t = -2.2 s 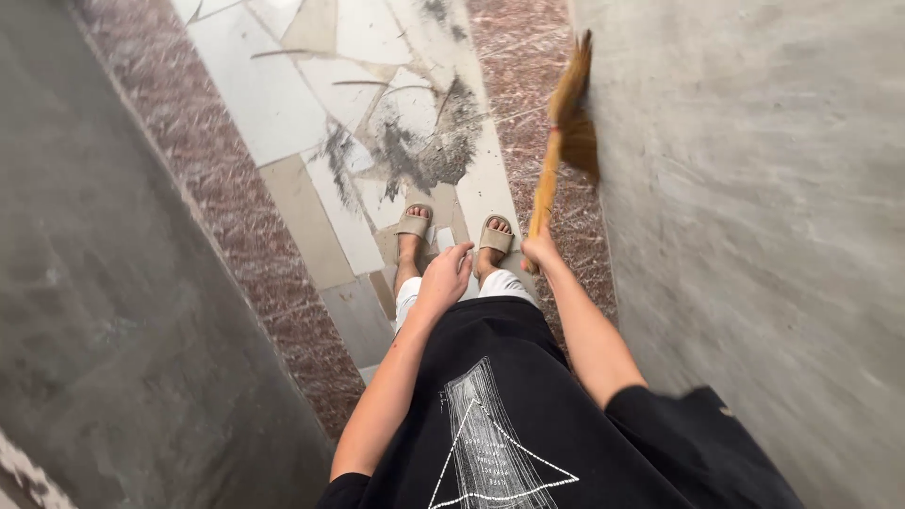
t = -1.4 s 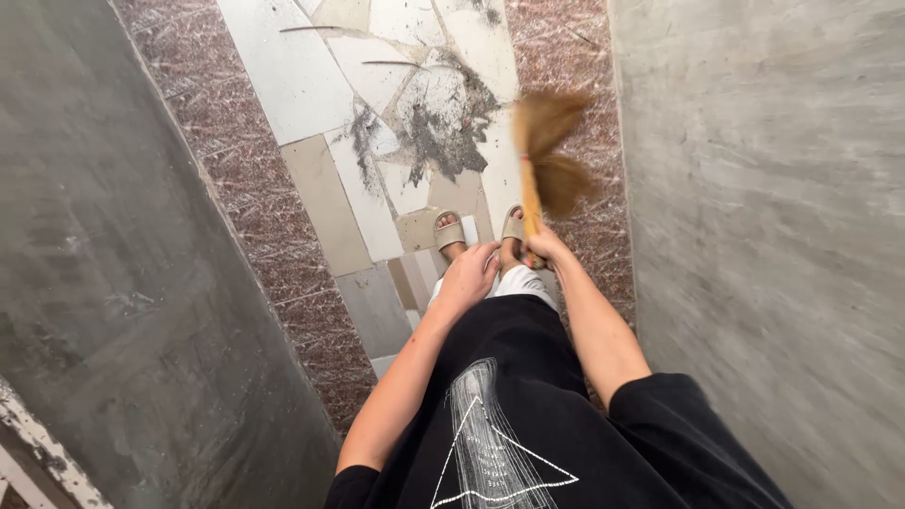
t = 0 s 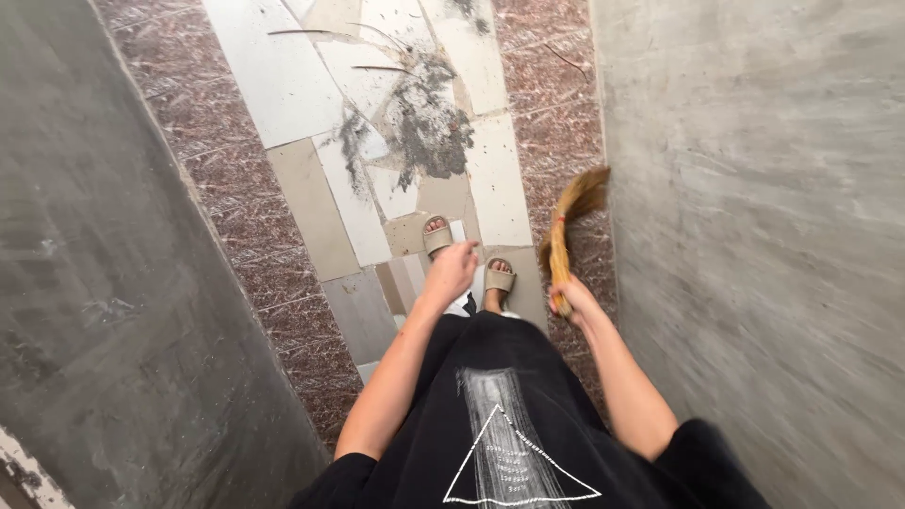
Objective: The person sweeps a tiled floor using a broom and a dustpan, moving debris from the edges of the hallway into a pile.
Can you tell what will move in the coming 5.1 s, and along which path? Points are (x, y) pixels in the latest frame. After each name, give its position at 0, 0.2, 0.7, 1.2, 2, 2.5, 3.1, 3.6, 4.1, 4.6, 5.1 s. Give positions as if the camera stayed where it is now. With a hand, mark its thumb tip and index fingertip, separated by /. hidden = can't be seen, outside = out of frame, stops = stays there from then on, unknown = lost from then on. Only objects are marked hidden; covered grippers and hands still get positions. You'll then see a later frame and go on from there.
straw broom: (559, 230) (506, 188) (606, 132) (567, 44) outside outside outside outside outside outside outside
left hand: (476, 253)/(476, 242) (483, 258)/(485, 244) (506, 213)/(505, 201) (552, 159)/(546, 149) (548, 45)/(542, 38) (505, 18)/(500, 13) (508, 6)/(503, 1) outside outside outside outside
right hand: (549, 288)/(551, 272) (521, 244)/(521, 227) (582, 225)/(587, 200) (644, 193)/(635, 143) (644, 101)/(654, 56) (599, 74)/(595, 39) (606, 50)/(596, 27) outside outside outside outside

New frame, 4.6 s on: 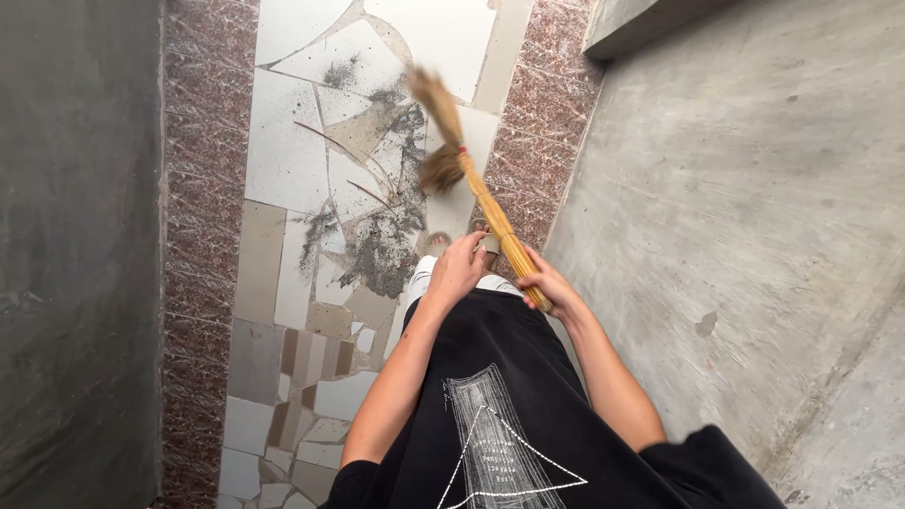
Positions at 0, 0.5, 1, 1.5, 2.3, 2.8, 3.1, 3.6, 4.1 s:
straw broom: (474, 175) (500, 149) (534, 105) (376, 202) (366, 376) (336, 410) (330, 471) (258, 355) (218, 489)
left hand: (483, 247)/(482, 233) (482, 220)/(483, 208) (433, 167)/(434, 155) (415, 257)/(406, 244) (375, 441)/(366, 433) (349, 473)/(337, 463) (322, 495)/(307, 492) (261, 498)/(254, 492) outside
right hand: (522, 283)/(527, 246) (503, 217)/(508, 192) (532, 219)/(554, 182) (497, 266)/(477, 223) (412, 359)/(412, 352) (419, 412)/(402, 381) (378, 435)/(371, 423) (309, 358)/(304, 342) (262, 456)/(266, 444)

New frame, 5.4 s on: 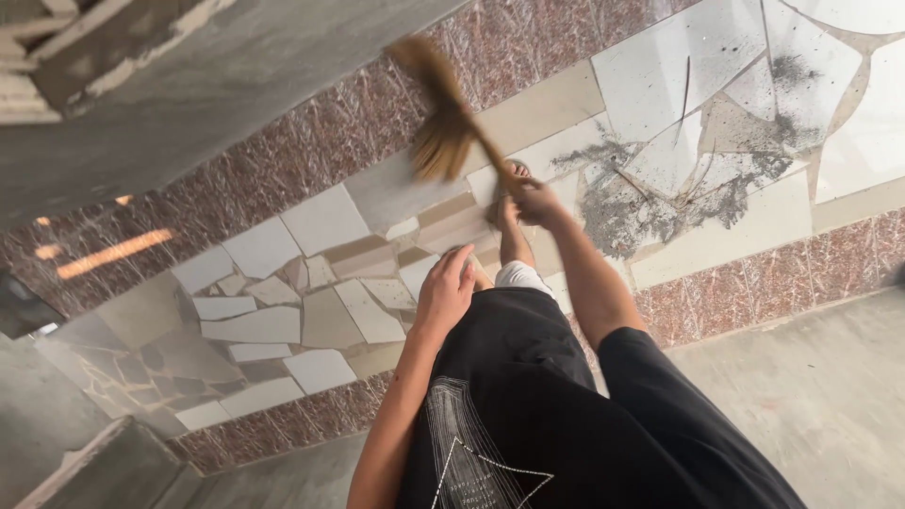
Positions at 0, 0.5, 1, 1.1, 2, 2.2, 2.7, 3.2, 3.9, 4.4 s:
straw broom: (470, 124) (464, 136) (612, 66) (630, 78) (460, 116) (382, 164) (300, 249) (190, 223) (126, 279) (156, 346)
left hand: (471, 265)/(469, 243) (525, 208)/(526, 191) (532, 198)/(533, 181) (535, 195)/(537, 177) (365, 212)/(355, 200) (356, 237)/(350, 224) (282, 327)/(284, 316) (256, 339)/(255, 333) (189, 332)/(191, 330) (154, 359)/(158, 358)
right hand: (509, 191)/(513, 178) (553, 257)/(544, 224) (609, 165)/(618, 147) (617, 190)/(631, 161) (507, 214)/(509, 185) (485, 236)/(483, 204) (351, 272)/(345, 251) (271, 226)/(244, 210) (171, 238)/(147, 236) (129, 286)/(136, 287)

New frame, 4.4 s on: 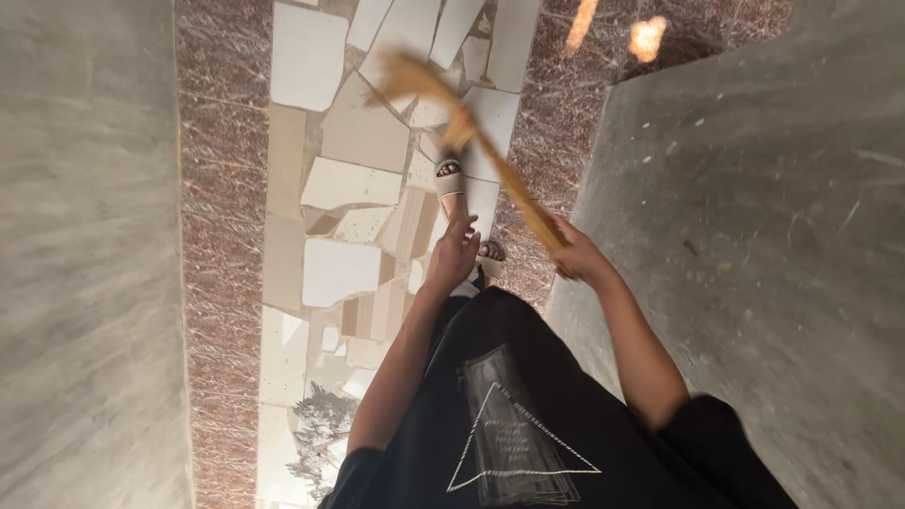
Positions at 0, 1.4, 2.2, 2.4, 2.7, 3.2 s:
straw broom: (484, 144) outside outside outside outside outside
left hand: (476, 236)/(474, 217) (550, 12)/(543, 3) outside outside outside outside
right hand: (550, 258)/(547, 214) outside outside outside outside outside

